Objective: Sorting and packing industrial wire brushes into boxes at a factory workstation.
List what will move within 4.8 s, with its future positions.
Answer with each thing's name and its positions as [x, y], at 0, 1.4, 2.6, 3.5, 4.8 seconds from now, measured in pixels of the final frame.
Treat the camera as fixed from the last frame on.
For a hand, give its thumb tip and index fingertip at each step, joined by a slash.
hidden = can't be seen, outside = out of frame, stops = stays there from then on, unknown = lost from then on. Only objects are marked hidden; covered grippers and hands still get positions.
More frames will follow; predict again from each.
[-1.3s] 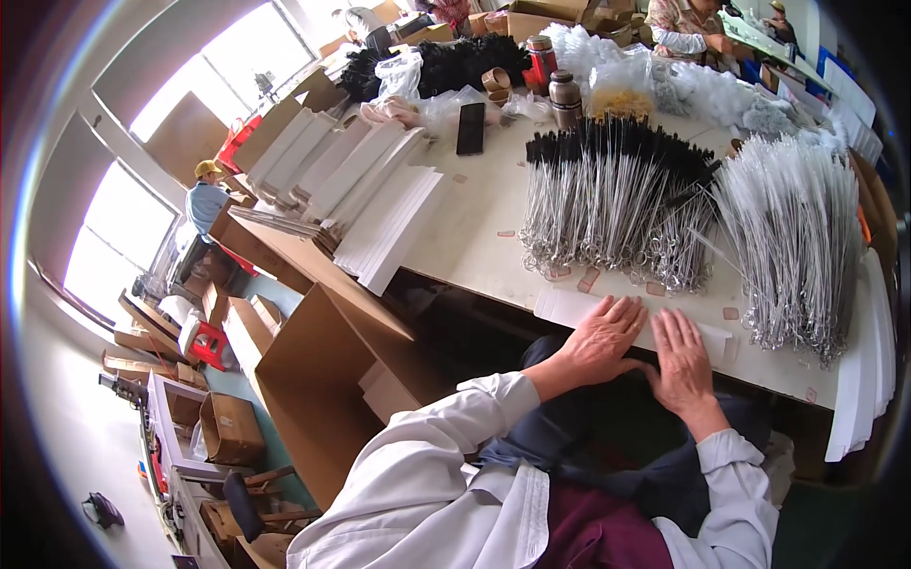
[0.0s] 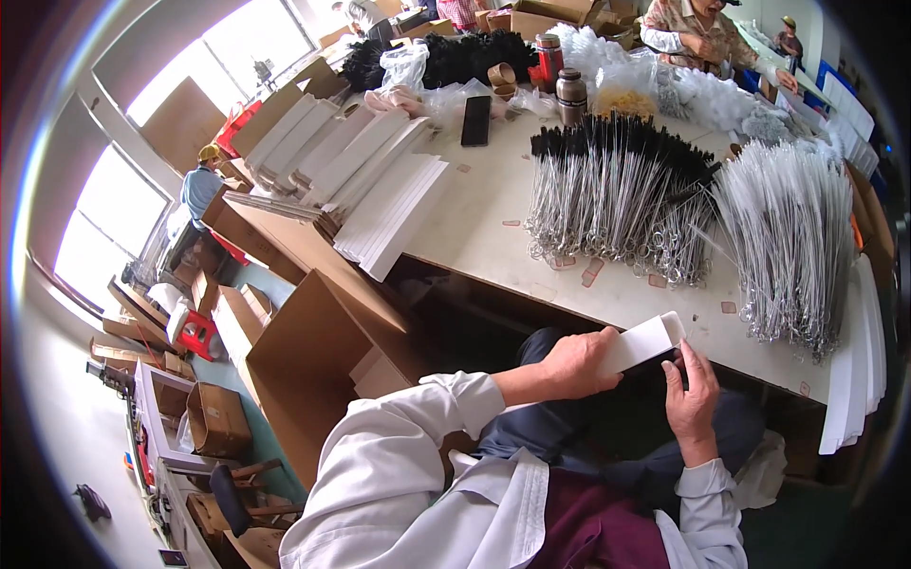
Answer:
long white cardboard box: [609, 357] [610, 401] [615, 409] [614, 410] [579, 382]
left hand: [613, 376]/[606, 346] [612, 418]/[621, 370] [620, 423]/[612, 384] [613, 425]/[609, 394] [575, 413]/[577, 371]
right hand: [668, 364]/[684, 339] [631, 393]/[623, 410] [618, 400]/[620, 399] [622, 403]/[621, 401] [643, 374]/[645, 357]

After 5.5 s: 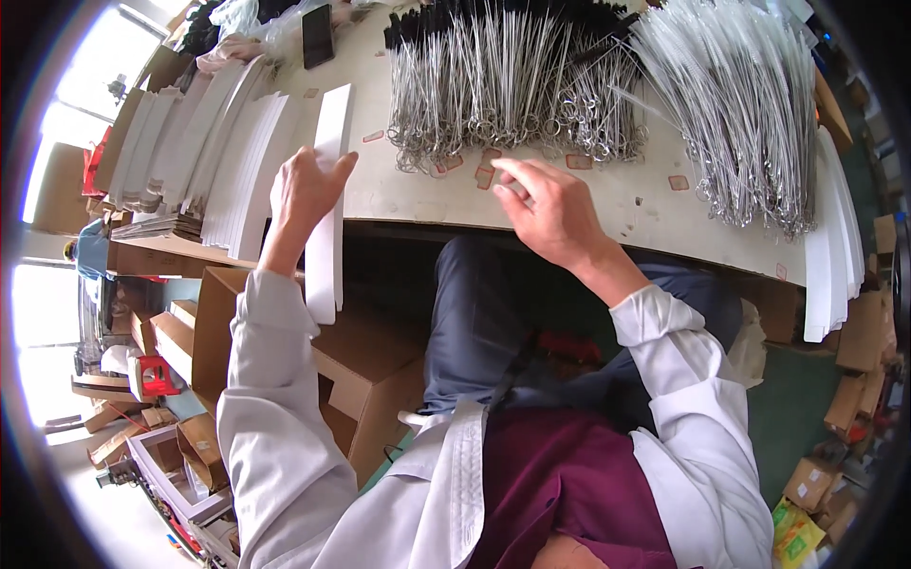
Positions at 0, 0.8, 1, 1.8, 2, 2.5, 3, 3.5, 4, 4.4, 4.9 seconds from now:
long white cardboard box: [329, 202] [351, 157] [354, 143] stops
bunch of black-bristled wire brushes: hidden hidden hidden [446, 42] [423, 36] [414, 12] [628, 82] [712, 137] [730, 169] [767, 208] [795, 250]
left hand: [354, 157]/[315, 161] [369, 130]/[340, 123] [444, 94]/[439, 124] [437, 56]/[441, 80] [400, 55]/[404, 78] [368, 126]/[375, 178] [509, 204]/[532, 206] [549, 195]/[565, 202] [563, 208]/[570, 234] [617, 242]/[615, 270] [660, 216]/[654, 215]
right hand: [505, 188]/[502, 167] [463, 150]/[472, 148] [468, 127]/[478, 120] [450, 118]/[451, 81] [445, 116]/[450, 80] [462, 96]/[458, 69] [603, 88]/[562, 95] [704, 127]/[666, 113] [717, 170]/[679, 164] [762, 199]/[731, 195] [792, 252]/[769, 236]

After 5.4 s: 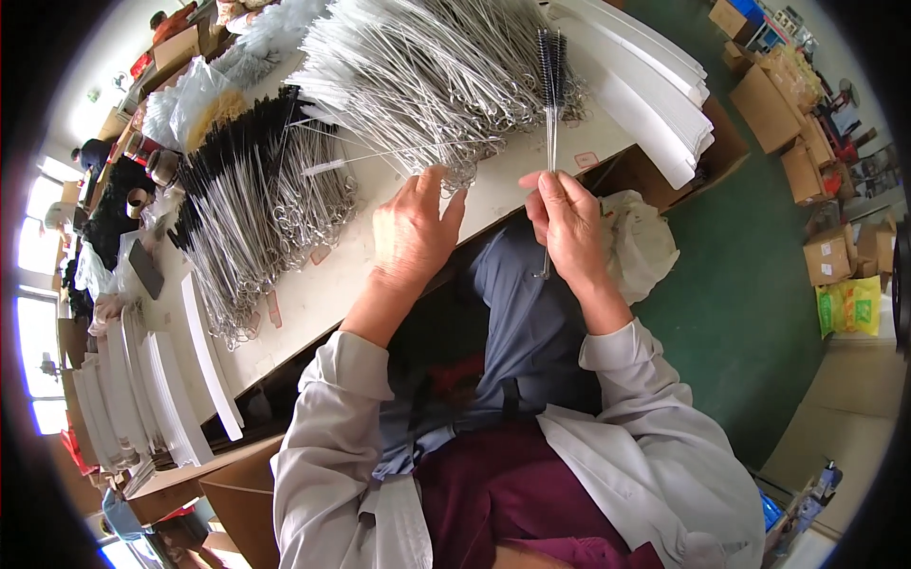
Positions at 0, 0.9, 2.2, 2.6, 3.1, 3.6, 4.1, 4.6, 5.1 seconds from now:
bunch of black-bristled wire brushes: [551, 154] [525, 116] [455, 92] [440, 92] [433, 67] [357, 90] [241, 218] [271, 321] [330, 325]
bunch of white-bristled wire brushes: hidden hidden [273, 172] [328, 212] [223, 161] [181, 340] [182, 349] [288, 372] [318, 343]
left hand: [459, 194]/[444, 169] [490, 138]/[488, 118] [187, 76]/[195, 76] [266, 117]/[263, 123] [144, 98]/[159, 105] unknown
right hand: [547, 171]/[523, 184] [520, 127]/[504, 131] [444, 84]/[428, 103] [434, 94]/[412, 120] [415, 52]/[389, 79] [332, 82]/[324, 99] [235, 216]/[244, 249] [284, 326]/[289, 360] [344, 336]/[348, 355]

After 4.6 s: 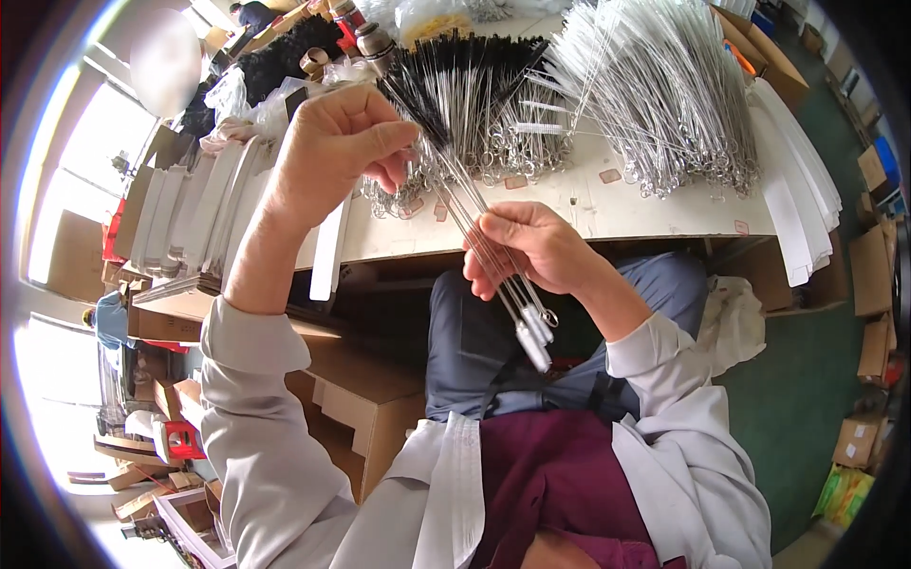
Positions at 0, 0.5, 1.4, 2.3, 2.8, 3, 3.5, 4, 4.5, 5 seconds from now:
long white cardboard box: [332, 236] [334, 221] [335, 209] [331, 199] [388, 234] [370, 239] [409, 243] [425, 263] [435, 295] [449, 339]
bunch of black-bristled wire brushes: [477, 202] [505, 242] [506, 257] [485, 310] [489, 291] [484, 296] hidden hidden hidden [528, 299]
bunch of white-bristled wire brushes: [478, 249] [493, 249] [502, 260] [481, 316] [487, 294] [482, 301] hidden hidden hidden [530, 305]
left hand: [411, 123]/[399, 136] [410, 159]/[406, 168] [341, 266]/[320, 263] [374, 231]/[396, 224] [445, 257]/[466, 260] [423, 252]/[442, 251] [456, 256]/[479, 254] [513, 338]/[501, 325] [477, 326]/[499, 271] [486, 340]/[475, 300]
right hand: [488, 212]/[469, 244] [515, 257]/[502, 277] [524, 278]/[520, 289] [511, 325]/[517, 353] [487, 302]/[493, 323] [488, 315]/[497, 321] [480, 291]/[495, 289] [514, 256]/[530, 286] [499, 299]/[522, 305] [538, 293]/[540, 284]

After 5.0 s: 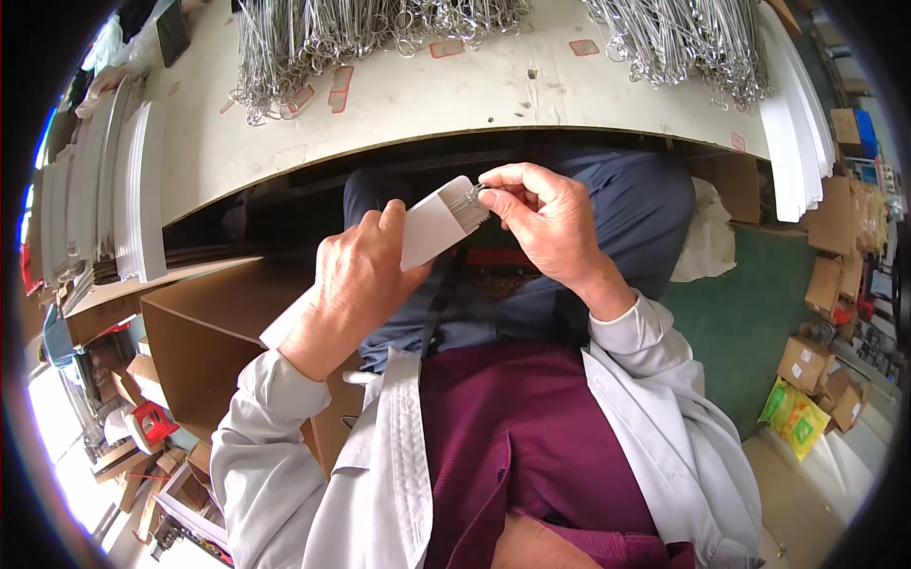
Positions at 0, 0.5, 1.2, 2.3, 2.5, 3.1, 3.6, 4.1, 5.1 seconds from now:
long white cardboard box: [370, 267] [408, 264] [436, 259] [463, 251] [464, 254] [467, 259] [467, 262] [459, 257] [146, 163]
left hand: [418, 259]/[398, 210] [444, 270]/[414, 235] [460, 270]/[432, 232] [482, 270]/[472, 205] [483, 266]/[475, 211] [479, 268]/[461, 225] [486, 270]/[460, 225] [473, 262]/[451, 218] [159, 176]/[155, 178]
right hand: [484, 197]/[486, 185] [470, 214]/[476, 207] [479, 218]/[474, 203] [498, 231]/[489, 223] [488, 234]/[485, 220] [481, 227]/[485, 234] [479, 236]/[484, 233] [463, 256]/[462, 218] [506, 139]/[506, 133]

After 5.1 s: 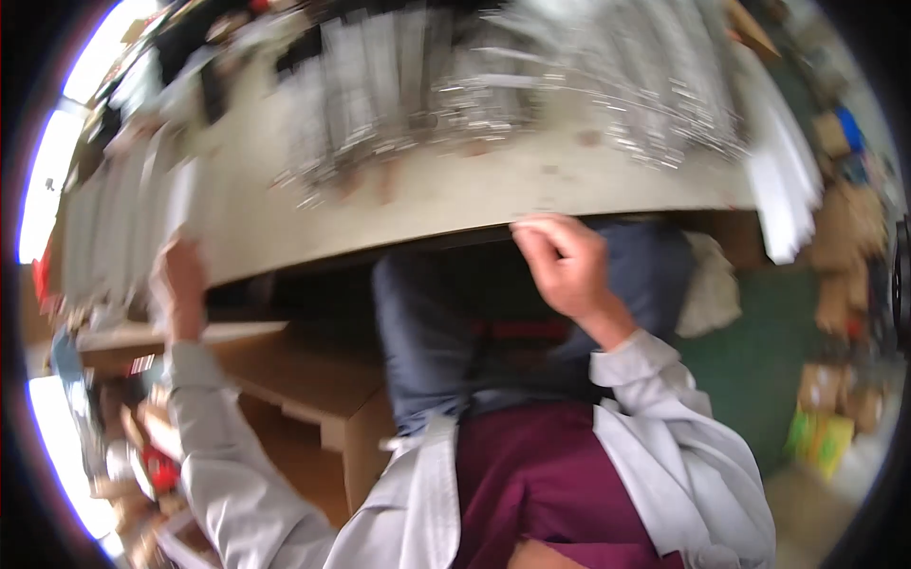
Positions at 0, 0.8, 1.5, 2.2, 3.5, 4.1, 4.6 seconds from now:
flat white cardboard box blank: hidden [774, 150] [801, 154] [498, 229] [464, 239] [465, 249] [464, 257]
left hand: [192, 244]/[187, 244] [287, 212]/[275, 177] [434, 220]/[440, 176] [520, 251]/[539, 186] [466, 248]/[470, 193] [485, 260]/[485, 206] [503, 270]/[512, 223]
right hand: [527, 232]/[526, 225] [754, 214]/[774, 193] [794, 225]/[811, 209] [575, 242]/[577, 205] [528, 234]/[535, 238] [528, 241]/[513, 244] [564, 255]/[563, 248]

